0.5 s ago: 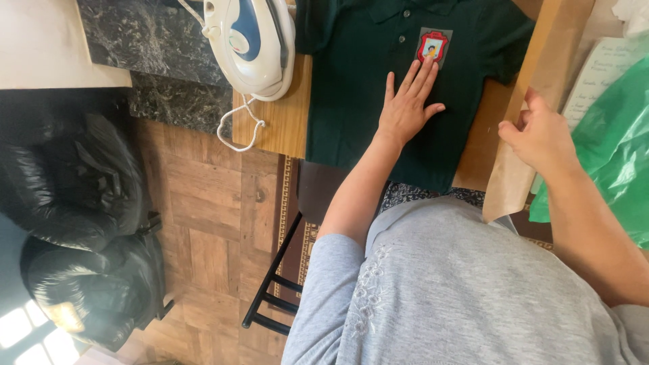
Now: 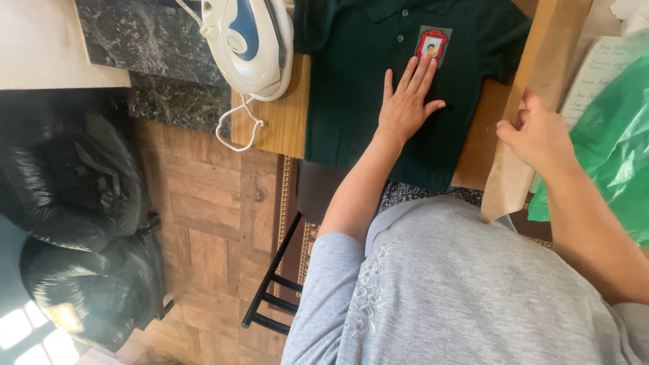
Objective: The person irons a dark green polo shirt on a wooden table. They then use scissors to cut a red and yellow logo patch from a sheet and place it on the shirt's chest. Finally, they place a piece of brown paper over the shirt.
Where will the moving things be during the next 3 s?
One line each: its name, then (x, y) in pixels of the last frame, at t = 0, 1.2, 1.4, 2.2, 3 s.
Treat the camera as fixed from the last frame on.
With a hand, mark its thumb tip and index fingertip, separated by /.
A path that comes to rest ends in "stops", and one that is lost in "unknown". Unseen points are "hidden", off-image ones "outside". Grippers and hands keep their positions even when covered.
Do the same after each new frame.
sheet of brown paper: (535, 91) (533, 90) (534, 92) (533, 89) (491, 78)
left hand: (446, 103)/(435, 62) (447, 104)/(435, 62) (447, 104)/(434, 63) (446, 103)/(433, 64) (433, 138)/(418, 120)
right hand: (504, 124)/(522, 93) (501, 126)/(519, 94) (504, 125)/(522, 94) (502, 124)/(522, 91) (442, 110)/(459, 78)

